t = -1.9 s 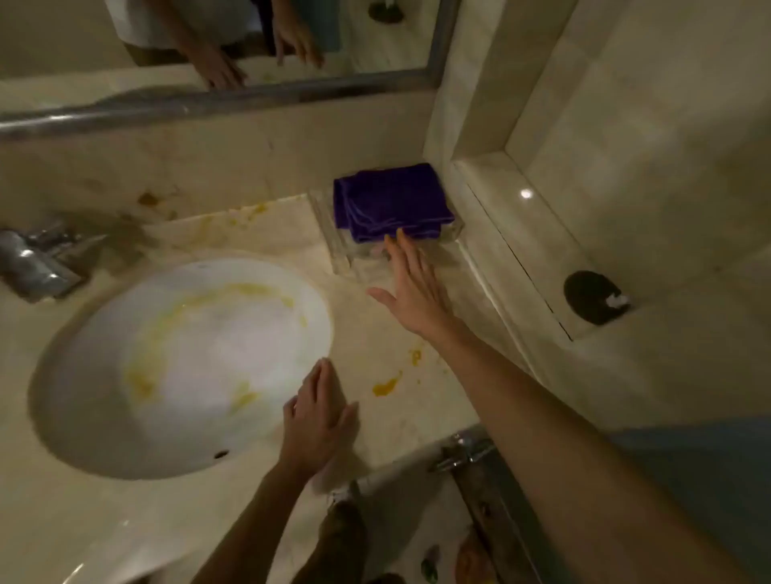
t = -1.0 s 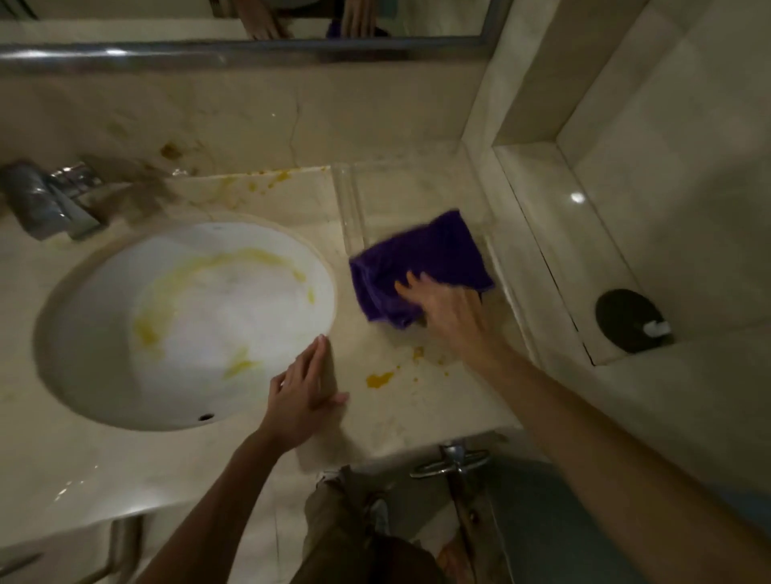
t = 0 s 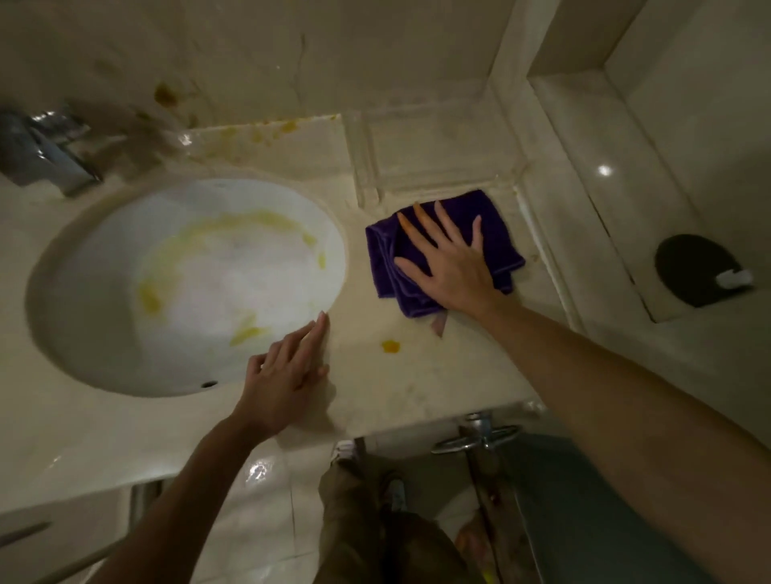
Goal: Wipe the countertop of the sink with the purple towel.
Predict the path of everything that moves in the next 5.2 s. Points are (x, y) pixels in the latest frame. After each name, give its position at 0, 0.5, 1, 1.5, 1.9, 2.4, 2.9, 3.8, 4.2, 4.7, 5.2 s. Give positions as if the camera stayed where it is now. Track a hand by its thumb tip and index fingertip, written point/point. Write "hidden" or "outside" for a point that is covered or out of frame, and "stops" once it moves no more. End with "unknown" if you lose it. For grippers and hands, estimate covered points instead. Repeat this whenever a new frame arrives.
purple towel: (443, 253) (499, 321) (486, 276) (373, 374) (396, 341) (441, 309) (162, 441) (32, 470) outside outside outside
left hand: (323, 366)/(317, 311) (330, 385)/(318, 320) (332, 387)/(319, 318) (248, 486)/(242, 374) (235, 481)/(232, 382) (238, 472)/(232, 382) outside outside outside outside outside
right hand: (400, 261)/(406, 219) (458, 321)/(465, 274) (447, 272)/(459, 233) (327, 379)/(338, 325) (361, 350)/(363, 300) (396, 319)/(413, 265) (137, 486)/(123, 424) (34, 508)/(34, 451) outside outside outside

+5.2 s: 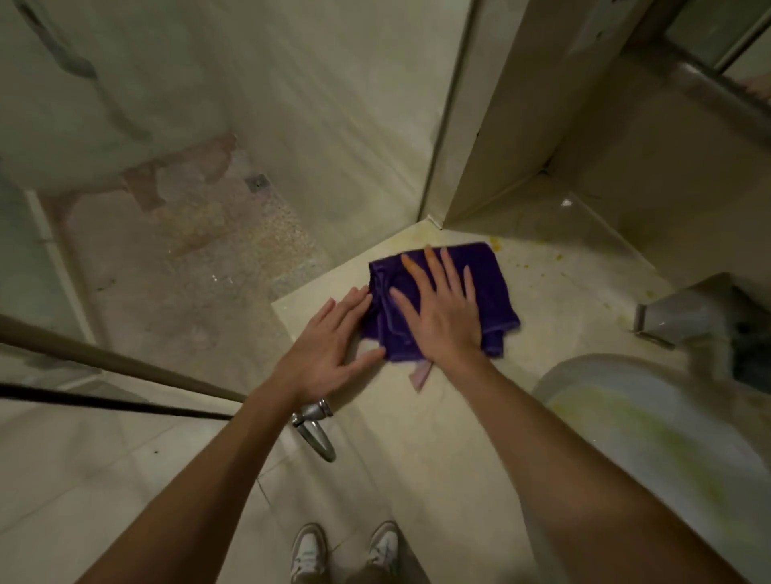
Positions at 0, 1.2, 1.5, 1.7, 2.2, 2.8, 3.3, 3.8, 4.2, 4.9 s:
purple towel: (438, 301) (534, 236) (542, 238) (524, 333) (553, 273) (573, 260) (600, 264) (580, 305) (571, 228) (577, 191)
left hand: (383, 344)/(371, 290) (422, 337)/(427, 288) (423, 339)/(430, 290) (425, 340)/(432, 290) (429, 337)/(435, 290) (429, 336)/(436, 290) (428, 338)/(436, 291) (431, 336)/(437, 290) (495, 306)/(504, 270) (494, 305)/(501, 266)
right hand: (397, 290)/(411, 258) (489, 232)/(528, 202) (502, 231)/(531, 210) (475, 333)/(514, 295) (511, 269)/(540, 236) (527, 268)/(559, 229) (556, 254)/(592, 231) (547, 297)/(565, 272) (556, 291)/(550, 212) (593, 238)/(592, 209)

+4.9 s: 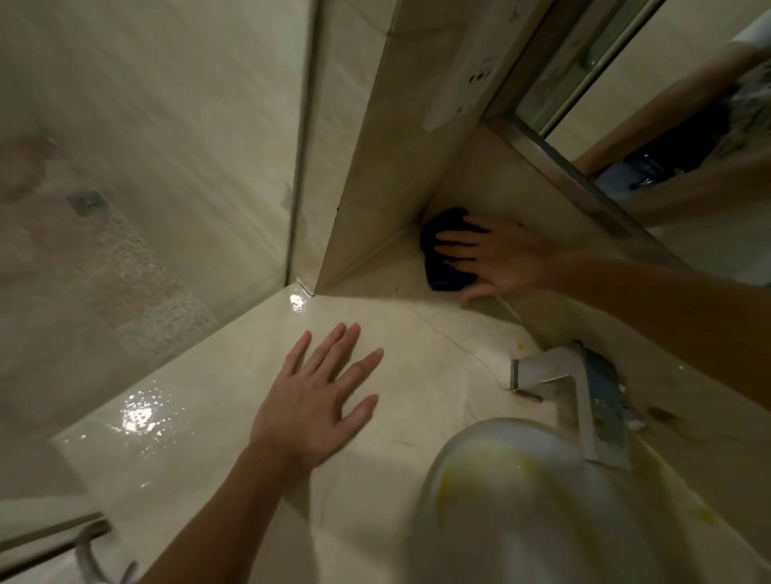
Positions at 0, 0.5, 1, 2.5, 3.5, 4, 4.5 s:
purple towel: (451, 249) (519, 255) (487, 259) (510, 264) (625, 407) (654, 439) (680, 476)
right hand: (468, 299)/(465, 265) (541, 278)/(511, 256) (517, 279)/(493, 279) (561, 285)/(514, 280) (610, 460)/(613, 414) (611, 482)/(618, 425) (632, 520)/(654, 468)

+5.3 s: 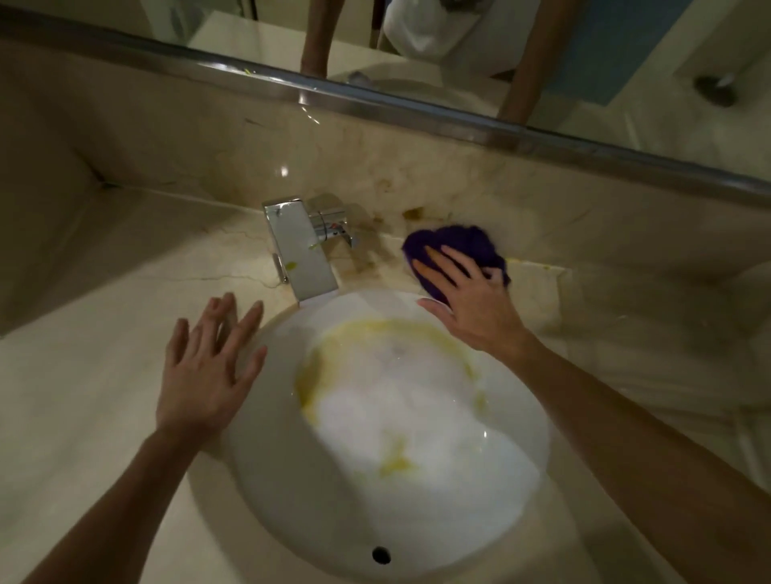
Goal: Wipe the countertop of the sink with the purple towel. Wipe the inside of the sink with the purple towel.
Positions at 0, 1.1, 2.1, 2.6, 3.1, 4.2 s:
purple towel: (454, 259) (532, 286) (460, 502) (467, 479) (403, 511) (296, 378)
right hand: (424, 300)/(424, 263) (477, 291)/(512, 269) (454, 550)/(419, 510) (477, 520)/(443, 507) (424, 548)/(389, 530) (287, 417)/(262, 392)

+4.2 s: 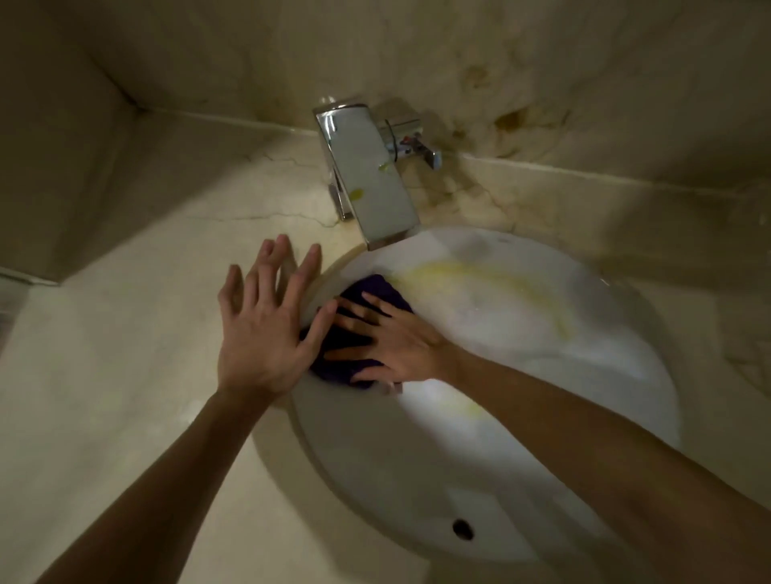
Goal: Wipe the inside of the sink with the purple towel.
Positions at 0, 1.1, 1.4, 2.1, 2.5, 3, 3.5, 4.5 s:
purple towel: (359, 330) (456, 317) (445, 412) (510, 301) (541, 404) (475, 334) (393, 347) (405, 342)
left hand: (327, 302)/(311, 246) (328, 305)/(309, 246) (331, 304)/(311, 247) (329, 307)/(309, 247) (328, 305)/(308, 245) (327, 305)/(308, 246) (332, 302)/(311, 244) (334, 316)/(310, 248)
right hand: (351, 372)/(324, 345) (459, 348)/(444, 309) (449, 461)/(423, 424) (545, 317)/(508, 294) (578, 458)/(525, 403) (476, 364)/(459, 330) (379, 391)/(369, 354) (427, 135)/(418, 120)

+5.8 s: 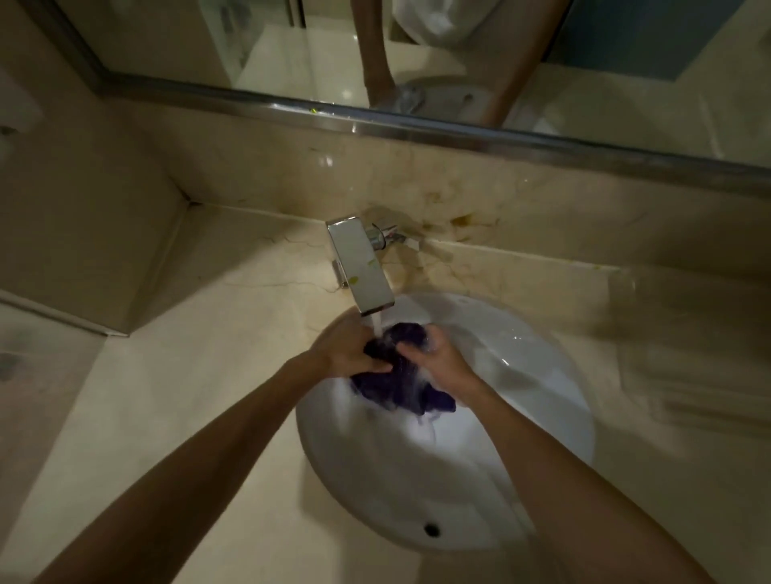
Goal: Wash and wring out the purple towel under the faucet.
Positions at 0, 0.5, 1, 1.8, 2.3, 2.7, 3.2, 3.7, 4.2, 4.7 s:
purple towel: (401, 371) (432, 349) (389, 349) (341, 345) (361, 325) (407, 335) (412, 352) (403, 356) (393, 359) (396, 363)
left hand: (400, 364)/(381, 351) (429, 342)/(412, 331) (369, 338)/(369, 317) (340, 299)/(335, 315) (367, 310)/(358, 293) (373, 313)/(382, 310) (391, 357)/(387, 341) (384, 352)/(375, 340) (364, 344)/(366, 319) (363, 324)/(374, 321)
right hand: (397, 346)/(408, 338) (426, 311)/(452, 301) (406, 304)/(431, 302) (404, 268)/(385, 300) (450, 283)/(408, 294) (425, 287)/(455, 291) (429, 281)/(422, 297) (410, 301)/(404, 323) (401, 313)/(371, 336) (381, 337)/(348, 370)

